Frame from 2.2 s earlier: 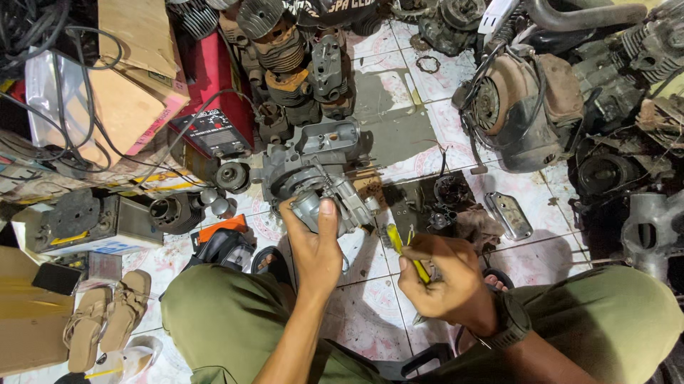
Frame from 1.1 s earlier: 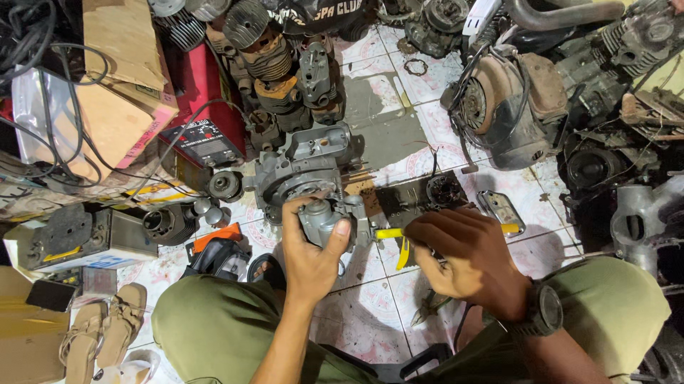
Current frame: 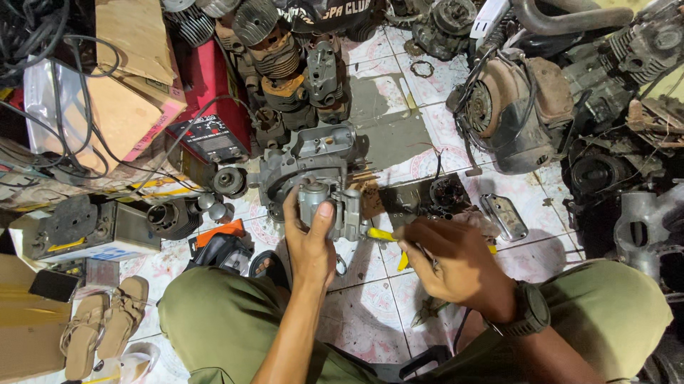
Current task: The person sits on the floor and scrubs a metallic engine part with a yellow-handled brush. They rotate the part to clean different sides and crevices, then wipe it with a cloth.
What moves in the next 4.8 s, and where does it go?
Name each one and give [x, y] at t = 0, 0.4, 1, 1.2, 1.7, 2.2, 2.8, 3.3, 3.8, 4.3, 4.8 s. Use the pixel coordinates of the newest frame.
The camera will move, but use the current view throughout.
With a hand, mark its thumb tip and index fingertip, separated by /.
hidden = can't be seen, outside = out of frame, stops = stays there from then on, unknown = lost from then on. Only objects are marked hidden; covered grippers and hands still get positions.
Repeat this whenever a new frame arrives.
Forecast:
gray metal carburetor: [332, 212] [337, 217] [334, 223] [336, 222] [346, 229] [347, 231] [344, 230] [352, 229] [348, 232] [367, 243] [373, 227]
yellow-handled wire brush: [392, 237] [385, 247] [389, 238] [380, 247] [374, 252] [376, 248] [387, 239] [381, 246] [407, 229] [442, 220] [429, 265]
left hand: [325, 210]/[300, 190] [342, 215]/[313, 195] [319, 207]/[313, 194] [320, 204]/[314, 194] [347, 210]/[333, 201] [344, 209]/[334, 203] [318, 202]/[328, 202] [339, 210]/[331, 199] [331, 218]/[329, 198] [345, 233]/[347, 186] [342, 209]/[382, 198]
right hand: [406, 246]/[395, 244] [399, 254]/[397, 260] [400, 249]/[395, 249] [395, 254]/[388, 255] [392, 251]/[378, 258] [397, 255]/[386, 259] [401, 244]/[397, 245] [401, 256]/[390, 258] [418, 242]/[414, 235] [406, 231]/[402, 227] [396, 249]/[396, 243]

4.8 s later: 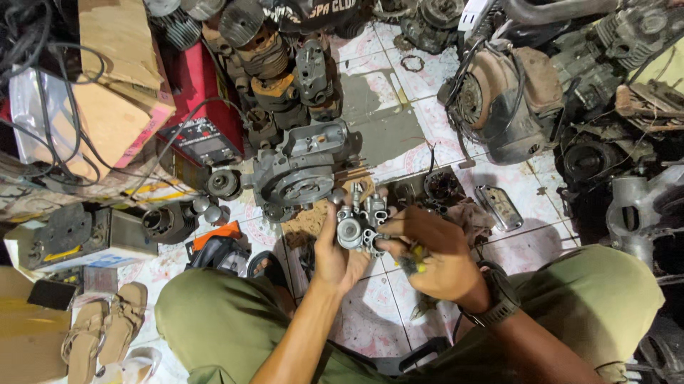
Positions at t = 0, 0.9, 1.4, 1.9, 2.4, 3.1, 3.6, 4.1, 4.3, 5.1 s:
gray metal carburetor: [360, 222] [366, 230] [369, 232] [365, 236] [368, 234] [367, 233] [366, 234] [360, 227] [353, 225] [360, 227]
yellow-handled wire brush: [413, 256] [424, 183] [409, 186] [404, 186] stops
left hand: [329, 206]/[368, 193] [338, 218]/[375, 203] [344, 217]/[378, 206] [340, 219]/[373, 211] [343, 218]/[376, 207] [340, 215]/[377, 212] [339, 216]/[374, 207] [335, 212]/[363, 195] [325, 211]/[359, 197] [332, 208]/[374, 205]
right hand: [380, 242]/[379, 236] [390, 196]/[392, 195] [387, 190]/[385, 195] [385, 194]/[386, 202] [385, 198]/[383, 202] [384, 188]/[390, 202] [389, 195]/[389, 199] [380, 189]/[377, 183] [385, 186]/[380, 179] [387, 194]/[383, 194]

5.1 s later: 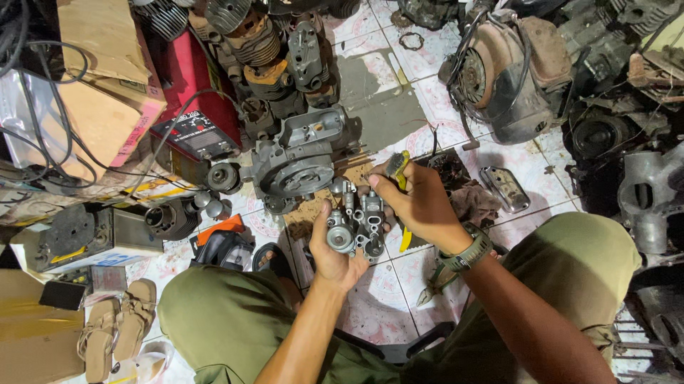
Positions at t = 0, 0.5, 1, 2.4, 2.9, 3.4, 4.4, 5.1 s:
gray metal carburetor: [355, 221] [359, 222] [360, 223] [339, 214] [331, 208] [325, 204] [361, 227] [361, 225]
yellow-handled wire brush: [401, 172] [398, 173] [397, 177] [413, 184] [409, 193] [396, 201] [406, 172] [394, 167]
left hand: [324, 203]/[369, 197] [331, 207]/[367, 197] [334, 210]/[367, 198] [306, 200]/[343, 181] [293, 196]/[336, 175] [287, 195]/[317, 162] [330, 213]/[365, 190] [336, 212]/[371, 198]
right hand: [382, 185]/[378, 185] [381, 182]/[382, 190] [380, 182]/[383, 190] [408, 204]/[407, 183] [407, 210]/[403, 194] [406, 214]/[405, 204] [378, 189]/[385, 197] [383, 174]/[386, 188]

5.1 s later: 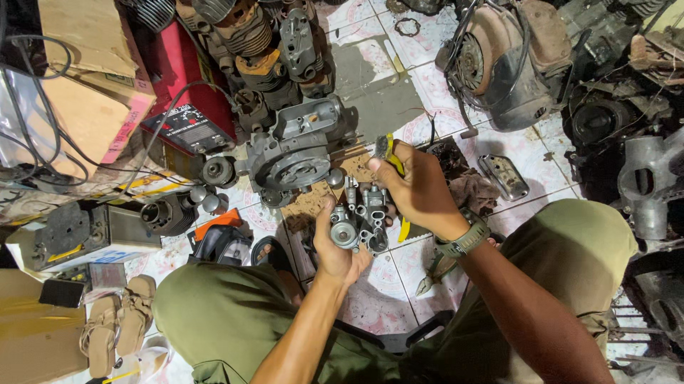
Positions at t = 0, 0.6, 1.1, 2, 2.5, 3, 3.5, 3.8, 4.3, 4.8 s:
gray metal carburetor: [359, 219] [362, 218] [361, 218] [358, 219] [356, 220] [347, 224] [342, 223] [346, 229] [340, 230] [344, 218]
yellow-handled wire brush: [392, 158] [394, 161] [392, 164] [393, 166] [400, 160] [428, 161] [406, 180] [396, 196] [396, 196] [403, 184]
left hand: [333, 205]/[369, 191] [335, 203]/[371, 190] [333, 205]/[370, 192] [330, 204]/[368, 189] [329, 207]/[366, 187] [315, 211]/[359, 177] [311, 216]/[331, 180] [314, 229]/[336, 201] [317, 220]/[339, 200] [301, 240]/[340, 186]
right hand: [380, 166]/[384, 180] [381, 170]/[390, 184] [377, 175]/[390, 192] [372, 176]/[386, 190] [372, 178]/[375, 187] [420, 183]/[414, 148] [413, 197]/[412, 186] [402, 206]/[407, 212] [402, 203]/[403, 207] [410, 195]/[407, 185]

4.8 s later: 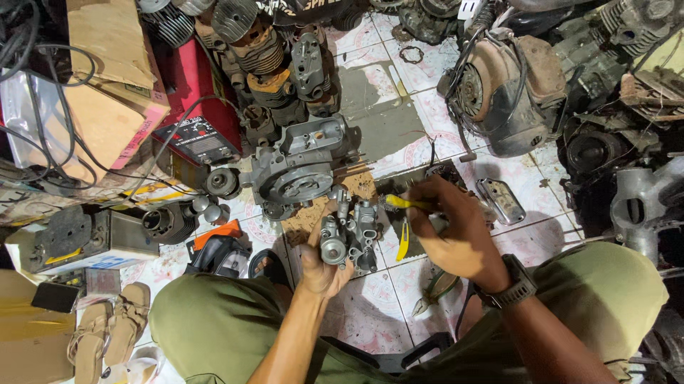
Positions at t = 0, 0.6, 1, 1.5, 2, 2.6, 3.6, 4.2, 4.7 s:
gray metal carburetor: [348, 233] [344, 218] [341, 226] [337, 226] [342, 226] [344, 229] [346, 229] [340, 233] [338, 233]
yellow-handled wire brush: [406, 203] [407, 197] [410, 199] [403, 207] [399, 205] [390, 212] [403, 206] [398, 236] [390, 225]
left hand: [307, 252]/[346, 203] [309, 217]/[341, 195] [313, 236]/[324, 202] [323, 244]/[328, 199] [314, 235]/[332, 200] [334, 247]/[337, 206] [322, 242]/[336, 200] [318, 251]/[333, 206] [331, 261]/[331, 214]
right hand: [412, 214]/[410, 204] [414, 213]/[413, 198] [415, 214]/[413, 201] [409, 215]/[404, 209] [407, 214]/[402, 210] [405, 216]/[398, 218] [417, 207]/[411, 205] [410, 239]/[405, 238] [404, 239]/[401, 243]

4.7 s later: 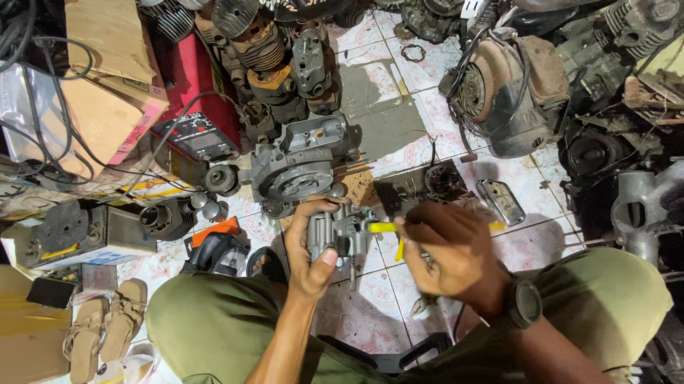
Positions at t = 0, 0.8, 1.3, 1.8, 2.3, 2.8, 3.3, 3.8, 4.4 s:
gray metal carburetor: [340, 235] [334, 236] [328, 228] [338, 218] [348, 216] [352, 212] [350, 214] [343, 215] [329, 212]
yellow-handled wire brush: [392, 227] [383, 232] [387, 233] [395, 219] [398, 214] [400, 213] [399, 215] [400, 210] [402, 205]
left hand: [332, 263]/[333, 216] [332, 260]/[332, 219] [314, 252]/[315, 207] [333, 225]/[328, 200] [323, 212]/[330, 192] [329, 214]/[338, 200] [325, 210]/[335, 203] [331, 215]/[332, 201] [332, 216]/[314, 192]
right hand: [407, 241]/[403, 246] [400, 249]/[395, 242] [396, 247]/[399, 244] [403, 231]/[405, 222] [405, 224]/[405, 219] [403, 222]/[403, 215] [402, 225]/[402, 215] [407, 222]/[406, 214] [415, 216]/[409, 207]

